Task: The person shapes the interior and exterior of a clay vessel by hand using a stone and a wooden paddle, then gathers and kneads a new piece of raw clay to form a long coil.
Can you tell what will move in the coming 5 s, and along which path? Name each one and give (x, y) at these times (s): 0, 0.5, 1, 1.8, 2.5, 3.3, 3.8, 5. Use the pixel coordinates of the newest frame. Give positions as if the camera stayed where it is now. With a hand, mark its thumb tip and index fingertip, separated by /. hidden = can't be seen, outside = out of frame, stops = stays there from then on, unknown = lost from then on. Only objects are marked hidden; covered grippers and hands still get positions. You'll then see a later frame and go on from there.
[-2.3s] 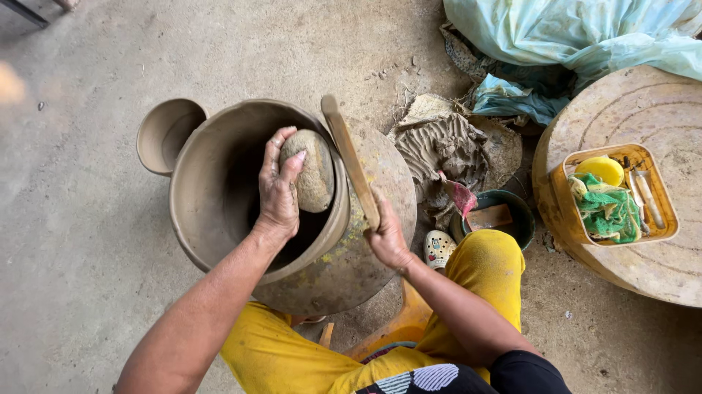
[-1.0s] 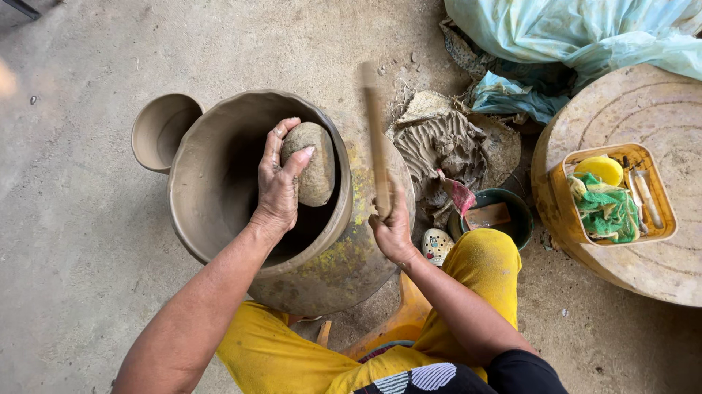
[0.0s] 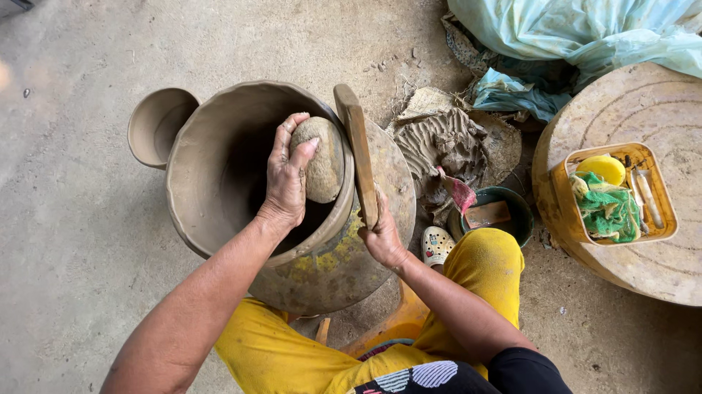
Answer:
rounded grey stone: (318, 160) (313, 153) (318, 160) (305, 161) (301, 156) (299, 167) (295, 158) (299, 165)
wooden paddle: (359, 155) (376, 149) (384, 164) (421, 155) (365, 145) (416, 158) (399, 143) (382, 157)
left hand: (312, 145)/(308, 119) (305, 136)/(300, 109) (312, 147)/(308, 119) (297, 147)/(294, 118) (300, 144)/(290, 115) (291, 155)/(288, 125) (284, 142)/(280, 117) (292, 149)/(287, 123)
right hand: (365, 231)/(367, 187) (373, 232)/(383, 187) (366, 228)/(371, 220) (372, 221)/(384, 197) (373, 226)/(378, 184) (365, 225)/(371, 208) (368, 220)/(381, 186) (365, 233)/(363, 204)

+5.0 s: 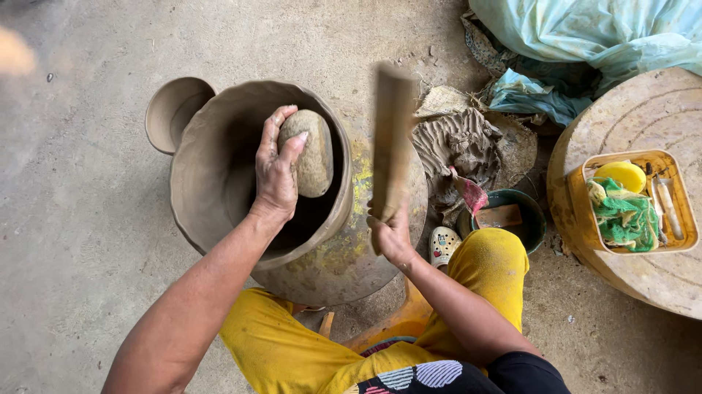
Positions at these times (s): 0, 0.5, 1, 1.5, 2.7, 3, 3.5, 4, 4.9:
rounded grey stone: (307, 153) (309, 145) (322, 163) (312, 165) (131, 320) (170, 372) hidden hidden hidden
wooden paddle: (392, 148) (375, 134) (360, 158) (381, 154) (397, 255) (448, 299) (677, 330) (551, 232) (683, 225)
large clay pot: (261, 175) (262, 174) (264, 176) (260, 183) (285, 167) stops
round turntable with yellow stains: (335, 221) (334, 221) (335, 223) (337, 223) (340, 172) stops
red cloth rag: (472, 194) (472, 194) (472, 194) (472, 194) (472, 194) (472, 194) (472, 194) (472, 194) (483, 165)
left hand: (300, 136)/(296, 109) (307, 128)/(297, 102) (319, 149)/(313, 123) (314, 157)/(304, 126) (154, 341)/(52, 362) (162, 357)/(125, 376) (243, 284)/(216, 304) (238, 278)/(210, 288) unknown
right hand: (371, 224)/(370, 195) (374, 216)/(382, 170) (369, 232)/(364, 201) (373, 238)/(384, 194) (380, 289)/(423, 261) (429, 321)/(447, 299) (634, 350)/(690, 344) (523, 276)/(551, 258) (483, 193)/(483, 180)

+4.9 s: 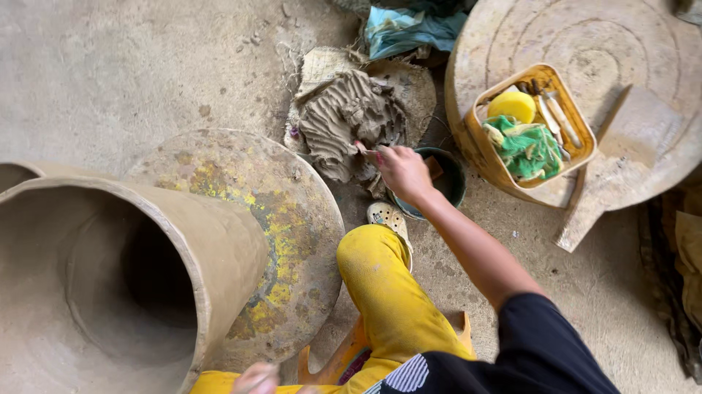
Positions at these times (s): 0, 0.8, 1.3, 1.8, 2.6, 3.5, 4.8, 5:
red cloth rag: (369, 153) (386, 168) (392, 165) (398, 162) stops
hand-sized lump of raw clay: hidden hidden hidden (350, 106) (302, 146) (286, 165) (252, 150) (279, 157)
right hand: (386, 170)/(380, 155) (396, 166)/(394, 143) (328, 110)/(326, 57) (343, 101)/(343, 90) (322, 117)/(325, 110) (358, 132)/(364, 97) (439, 53)/(441, 19) (327, 148)/(323, 115)

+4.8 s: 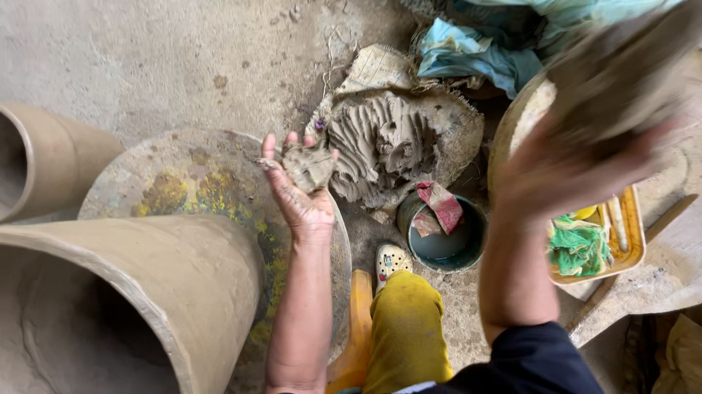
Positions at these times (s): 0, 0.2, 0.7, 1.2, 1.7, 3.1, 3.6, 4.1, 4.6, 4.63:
hand-sized lump of raw clay: (306, 167) (336, 186) (331, 188) (331, 170) (325, 173) (336, 176) (326, 148) (330, 171) (326, 183) (326, 183)
left hand: (272, 157)/(278, 134) (306, 173)/(321, 139) (276, 181)/(310, 150) (289, 162)/(313, 146) (279, 166)/(312, 144) (297, 162)/(324, 138) (280, 146)/(310, 110) (269, 172)/(299, 135) (268, 175)/(298, 142) (267, 176)/(298, 143)
right hand: (544, 131)/(553, 93) (388, 189)/(391, 151) (341, 189)/(358, 188) (348, 200)/(362, 201) (362, 186)/(371, 187) (518, 135)/(493, 124) (397, 113)/(409, 91) (371, 146)/(366, 103) (384, 132)/(387, 130) (384, 131)/(388, 130)

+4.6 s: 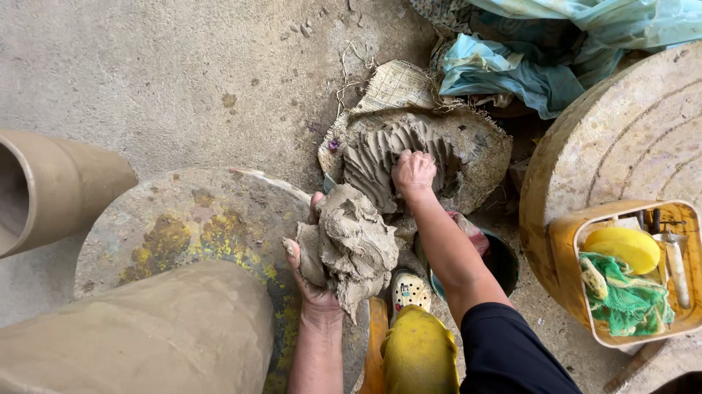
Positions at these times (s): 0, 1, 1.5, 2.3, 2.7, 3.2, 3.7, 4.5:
hand-sized lump of raw clay: (348, 245) (376, 305) outside outside outside outside outside outside
left hand: (283, 242)/(317, 197) (327, 309)/(347, 262) outside/(347, 393) outside outside outside outside outside
right hand: (405, 160)/(408, 159) (487, 337)/(517, 296) outside/(407, 365) outside/(336, 379) outside/(305, 391) outside outside outside/(350, 378)

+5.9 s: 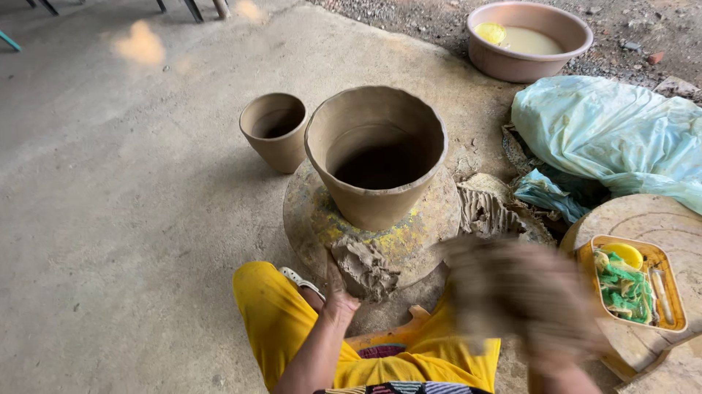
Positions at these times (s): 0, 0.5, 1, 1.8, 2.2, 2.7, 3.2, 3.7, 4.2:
hand-sized lump of raw clay: (365, 269) (400, 290) (409, 286) (389, 275) (381, 290) (403, 279) (403, 265) (396, 288) (393, 294)
left hand: (331, 248)/(360, 243) (365, 264)/(394, 264) (379, 273)/(383, 248) (400, 300)/(353, 243) (357, 256)/(371, 260) (362, 249)/(397, 246) (376, 250)/(382, 249) (397, 297)/(370, 225) (385, 276)/(360, 250)
right hand: (463, 313)/(465, 272) (482, 275)/(445, 244) (432, 320)/(429, 273) (393, 277)/(395, 270) (395, 330)/(398, 309) (427, 257)/(431, 236) (410, 310)/(440, 249) (392, 305)/(413, 271) (399, 295)/(387, 280)

